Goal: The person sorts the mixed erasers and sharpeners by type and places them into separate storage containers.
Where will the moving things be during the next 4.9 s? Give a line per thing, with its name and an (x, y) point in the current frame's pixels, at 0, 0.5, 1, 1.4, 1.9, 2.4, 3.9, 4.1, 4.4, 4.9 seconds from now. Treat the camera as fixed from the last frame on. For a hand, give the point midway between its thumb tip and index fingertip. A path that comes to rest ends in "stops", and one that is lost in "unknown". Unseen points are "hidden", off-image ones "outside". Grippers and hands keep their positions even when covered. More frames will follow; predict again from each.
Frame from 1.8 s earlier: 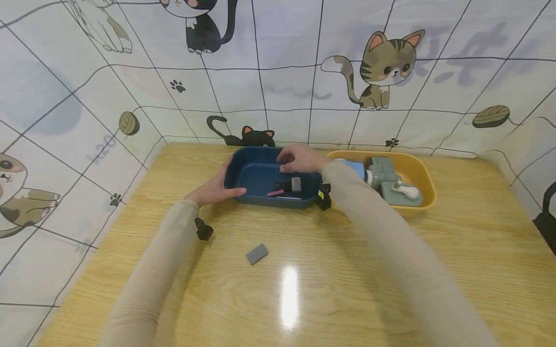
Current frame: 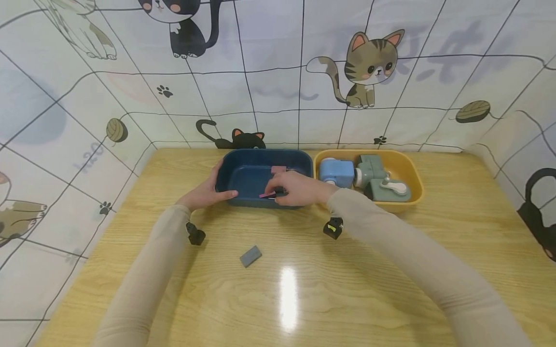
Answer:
right hand: (273, 198) (278, 207) (276, 214) (270, 223) (266, 239) (260, 248) (250, 263) (251, 264) (252, 263) (254, 257)

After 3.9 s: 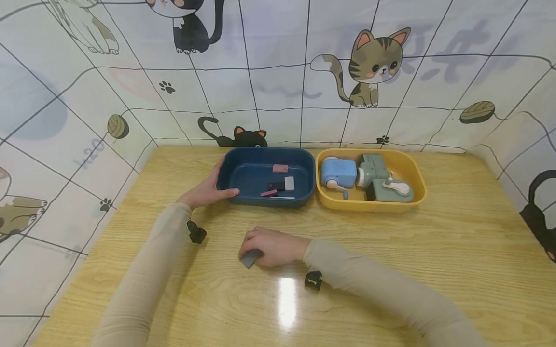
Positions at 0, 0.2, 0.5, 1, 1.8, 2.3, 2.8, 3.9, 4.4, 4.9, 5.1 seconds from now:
gray rectangular eraser: (251, 257) (251, 257) (252, 257) (256, 252) (264, 228) (265, 216) (266, 197) (269, 174) (270, 166) (265, 169) (267, 181)
right hand: (251, 262) (252, 262) (253, 262) (256, 256) (264, 233) (264, 219) (266, 201) (270, 176) (271, 169) (266, 171) (265, 170)

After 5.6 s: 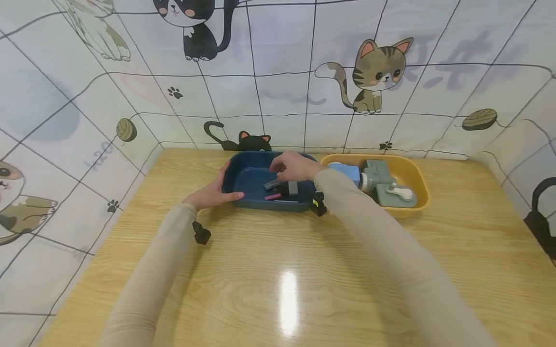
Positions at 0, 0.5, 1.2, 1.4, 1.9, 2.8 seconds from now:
right hand: (277, 174) (278, 179) (281, 191) (284, 193) (293, 199) (319, 201)

